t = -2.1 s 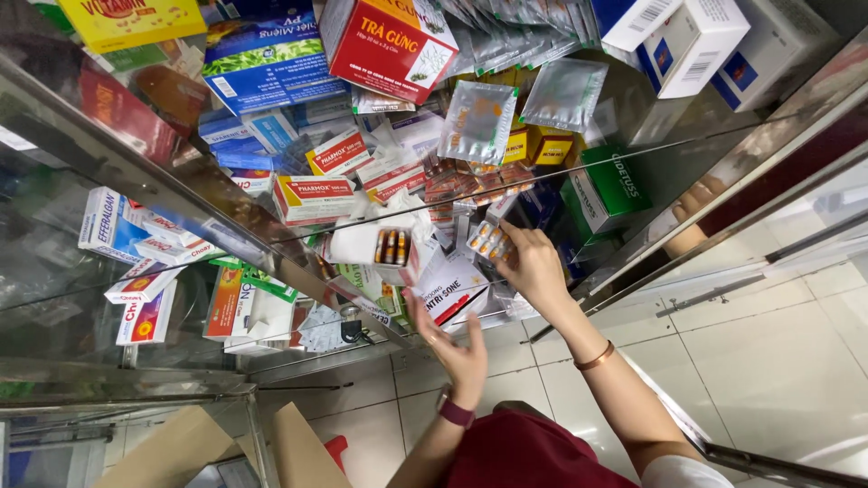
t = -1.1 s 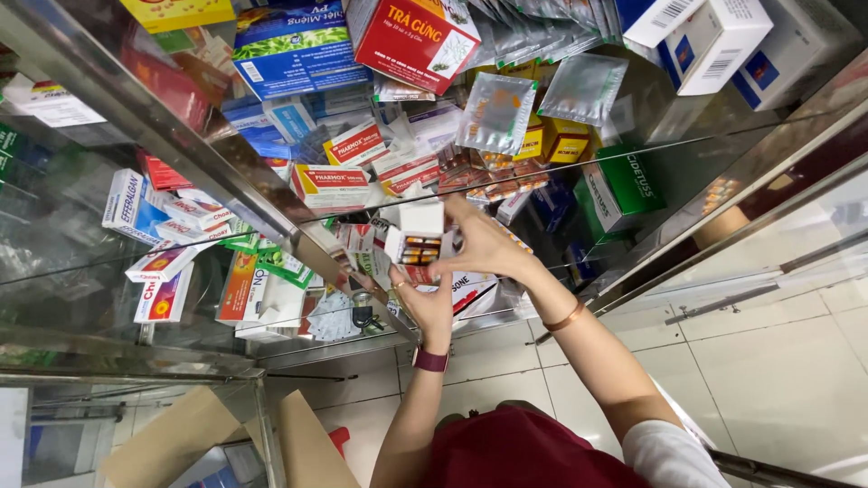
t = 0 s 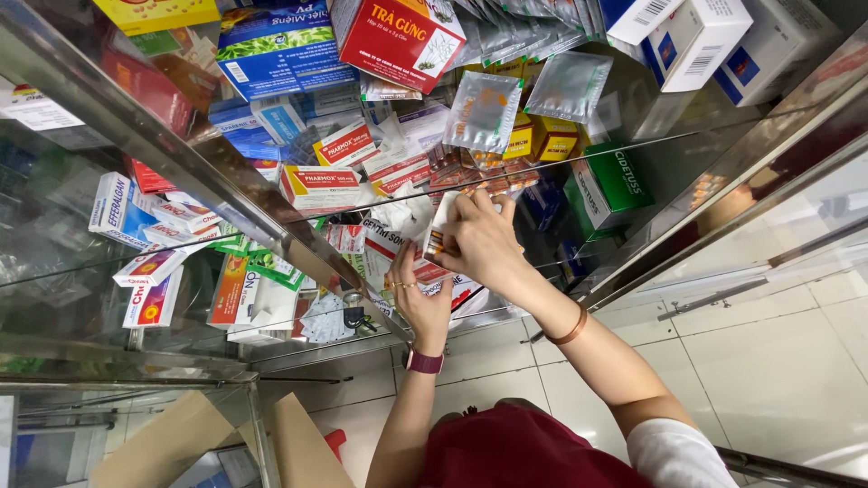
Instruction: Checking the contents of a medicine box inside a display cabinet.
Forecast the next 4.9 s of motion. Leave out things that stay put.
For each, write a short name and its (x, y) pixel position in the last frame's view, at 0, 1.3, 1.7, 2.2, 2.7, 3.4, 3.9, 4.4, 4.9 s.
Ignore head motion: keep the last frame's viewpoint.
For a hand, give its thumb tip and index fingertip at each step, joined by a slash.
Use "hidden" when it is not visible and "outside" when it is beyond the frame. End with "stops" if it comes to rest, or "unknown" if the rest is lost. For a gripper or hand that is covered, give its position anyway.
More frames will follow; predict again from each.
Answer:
red and white Pharmox box: (439, 249) (407, 241) (407, 241) (407, 241) (407, 241) (407, 241) (407, 241) (407, 241) (445, 246)
orange capsule blister pack: hidden (492, 245) (492, 244) (484, 240) (505, 269) (477, 269) (483, 258) (501, 237) (501, 225)
orange capsule blister pack: hidden (479, 184) (475, 290) (453, 288) (455, 288) (470, 277) (479, 260) (499, 242) (498, 228)
left hand: (447, 266)/(412, 243) (464, 300)/(443, 280) (463, 290)/(468, 271) (436, 294)/(446, 279) (430, 293)/(443, 277) (480, 285)/(468, 271) (477, 267)/(471, 257) (454, 265)/(379, 265) (470, 259)/(455, 215)
right hand: (442, 264)/(455, 251) (504, 166)/(509, 158) (480, 243)/(485, 240) (487, 259)/(497, 228) (525, 276)/(508, 256) (487, 274)/(484, 246) (496, 261)/(494, 247) (497, 247)/(509, 208) (502, 221)/(510, 184)

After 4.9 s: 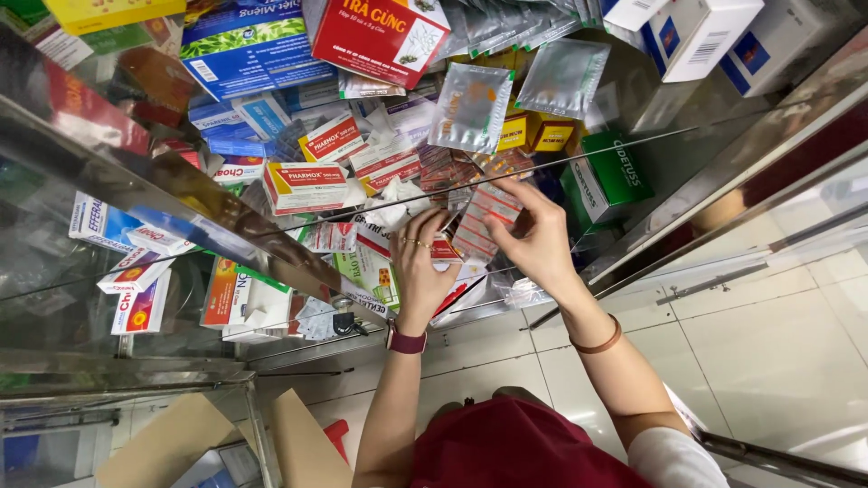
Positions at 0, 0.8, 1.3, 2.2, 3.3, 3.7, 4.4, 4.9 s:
red and white Pharmox box: (431, 244) (436, 241) (442, 241) (429, 242) (413, 253) (415, 253) (427, 243) (406, 257)
left hand: (458, 257)/(440, 212) (462, 256)/(444, 213) (462, 253)/(439, 209) (456, 245)/(398, 225) (444, 251)/(391, 246) (441, 249)/(392, 245) (452, 273)/(383, 262) (444, 314)/(415, 308)
right hand: (488, 218)/(494, 179) (486, 224)/(491, 185) (471, 226)/(485, 195) (458, 222)/(455, 200) (424, 258)/(415, 240) (423, 260)/(411, 241) (433, 253)/(427, 201) (435, 276)/(427, 231)

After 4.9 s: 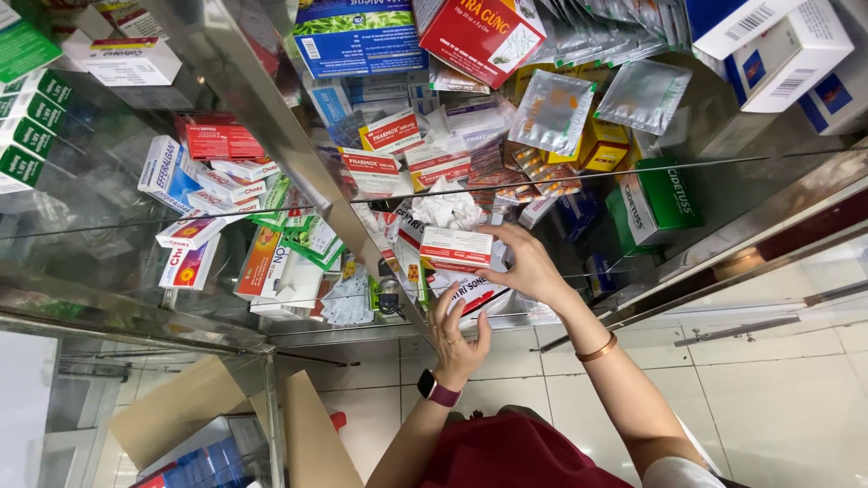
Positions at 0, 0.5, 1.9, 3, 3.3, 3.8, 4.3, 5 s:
red and white Pharmox box: (456, 249) (408, 256) stops
red and white Pharmox box: (439, 168) (439, 168) (492, 156) (488, 270) (489, 269) (476, 273) (478, 277) (475, 268)
left hand: (481, 312)/(458, 300) (481, 331)/(469, 318) (483, 312)/(476, 296) (495, 292)/(467, 254) (488, 287)/(466, 250) (490, 284)/(460, 252) (492, 283)/(456, 260) (486, 279)/(446, 268)
right hand: (480, 273)/(480, 228) (422, 272)/(416, 231) (510, 174)/(521, 148) (513, 271)/(507, 248) (501, 288)/(500, 245) (499, 273)/(499, 242) (499, 270)/(500, 244) (479, 286)/(476, 260)

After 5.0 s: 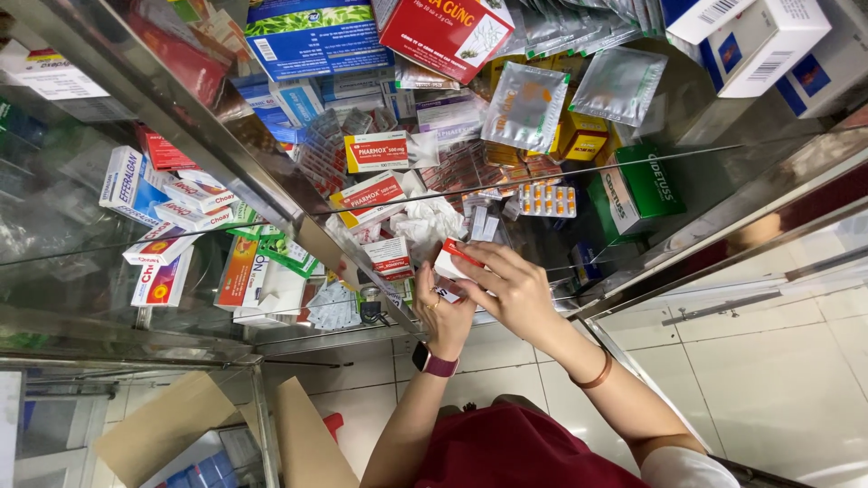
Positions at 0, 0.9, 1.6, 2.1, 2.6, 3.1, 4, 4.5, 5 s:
red and white Pharmox box: (457, 266) (462, 287) (374, 245) stops
red and white Pharmox box: (369, 199) (369, 199) (369, 199) (370, 197) (433, 200) (488, 248) (472, 287) (466, 291) (467, 274)
left hand: (470, 275)/(428, 267) (480, 304)/(418, 280) (480, 337)/(455, 325) (474, 332)/(459, 319) (470, 317)/(465, 306) (495, 275)/(480, 245) (490, 303)/(451, 285) (480, 305)/(450, 280) (486, 292)/(436, 263)
right hand: (461, 285)/(456, 259) (490, 319)/(464, 265) (394, 268)/(375, 207) (392, 213)/(394, 192) (490, 202)/(487, 195) (518, 261)/(505, 251) (478, 311)/(479, 265) (503, 235)/(504, 213) (520, 189)/(520, 185)

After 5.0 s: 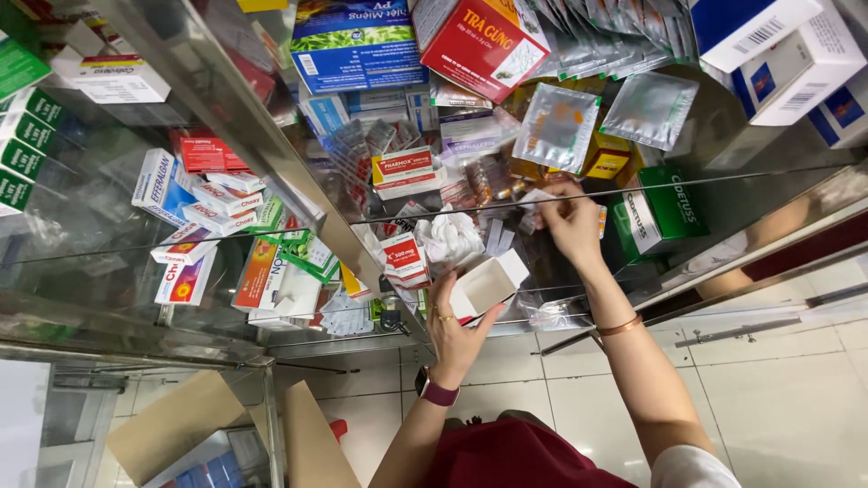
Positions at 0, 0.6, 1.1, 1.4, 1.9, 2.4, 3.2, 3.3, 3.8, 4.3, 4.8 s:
red and white Pharmox box: (483, 287) (481, 277) (464, 288) (464, 284) (465, 272) (470, 261) (471, 247) stops
orange capsule blister pack: (597, 221) (597, 221) (597, 221) (597, 221) (597, 221) (570, 231) (604, 236) stops
folded white paper leaflet: (537, 207) (543, 202) (468, 284) (473, 276) hidden hidden hidden hidden hidden hidden hidden
red foil-backed capsule blister packs: hidden hidden hidden hidden hidden hidden (537, 205) (535, 209) (537, 244) (526, 252) (523, 261)
left hand: (500, 305)/(452, 274) (496, 295)/(450, 261) (495, 293)/(466, 264) (489, 296)/(470, 265) (487, 295)/(464, 265) (484, 282)/(444, 258) (483, 293)/(434, 266) (482, 296)/(437, 272) (537, 324)/(529, 312) (529, 310)/(528, 296) (529, 301)/(512, 268)
right hand: (537, 204)/(538, 200) (594, 230)/(587, 222) (496, 289)/(485, 277) (457, 328)/(467, 277) (476, 293)/(482, 282) (560, 242)/(565, 212) (529, 222)/(555, 186) (530, 230)/(554, 199) (547, 272)/(553, 231) (543, 286)/(535, 267) (515, 296)/(534, 246)

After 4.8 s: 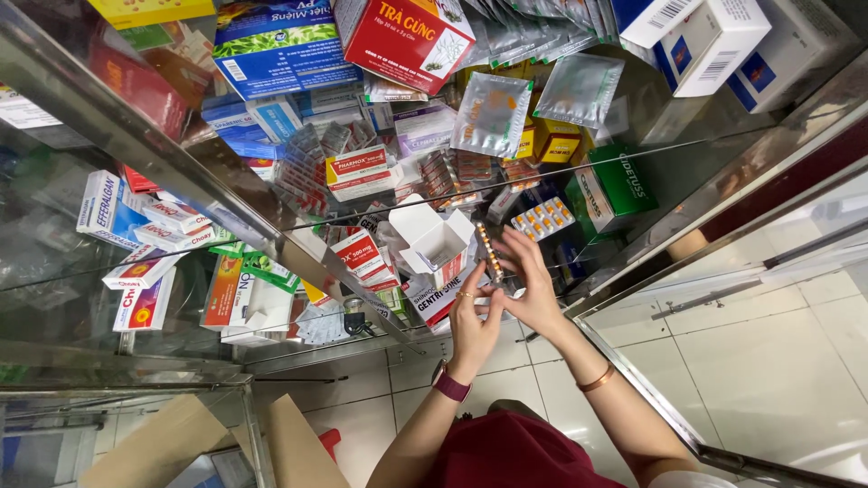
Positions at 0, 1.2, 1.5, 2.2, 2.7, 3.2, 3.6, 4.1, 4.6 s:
red and white Pharmox box: (435, 244) (427, 245) (420, 244) (428, 241) (417, 236) stops
red foil-backed capsule blister packs: (490, 253) (442, 240) (430, 244) (430, 240) (419, 234) (417, 236) (413, 235) (417, 239) hidden
red foil-backed capsule blister pack: hidden hidden hidden hidden hidden (460, 191) (475, 217) (428, 222) (410, 226)
left hand: (500, 292)/(481, 261) (440, 270)/(436, 257) (440, 268)/(430, 262) (432, 267)/(425, 257) (416, 266)/(412, 252) (420, 267)/(413, 249) (437, 272)/(420, 253) (431, 274)/(428, 248) (429, 275)/(425, 251)
right hand: (485, 289)/(498, 238) (455, 235)/(437, 216) (433, 240)/(428, 230) (451, 217)/(454, 207) (456, 200)/(474, 200) (472, 196)/(484, 184) (488, 228)/(499, 218) (437, 227)/(427, 209) (423, 223)/(398, 210)

